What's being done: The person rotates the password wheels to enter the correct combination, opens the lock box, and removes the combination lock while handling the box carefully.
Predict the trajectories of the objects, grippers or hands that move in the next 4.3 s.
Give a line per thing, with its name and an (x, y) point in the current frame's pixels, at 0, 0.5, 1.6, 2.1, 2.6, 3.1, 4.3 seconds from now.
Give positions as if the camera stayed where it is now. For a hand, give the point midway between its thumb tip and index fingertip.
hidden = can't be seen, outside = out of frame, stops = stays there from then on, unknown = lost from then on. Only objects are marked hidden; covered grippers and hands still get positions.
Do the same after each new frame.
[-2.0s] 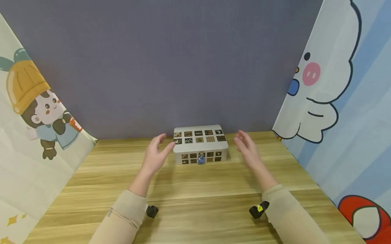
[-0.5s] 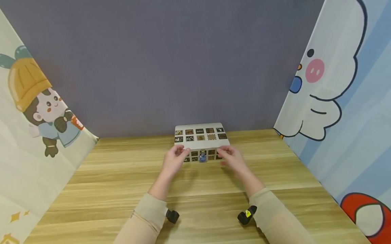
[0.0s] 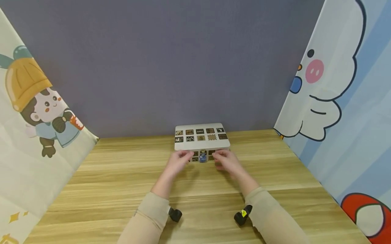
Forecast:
left hand: (193, 154) (197, 157) (200, 161) (200, 162) (201, 164) stops
right hand: (216, 154) (212, 158) (208, 162) (207, 162) (207, 163) (208, 163) (210, 159)

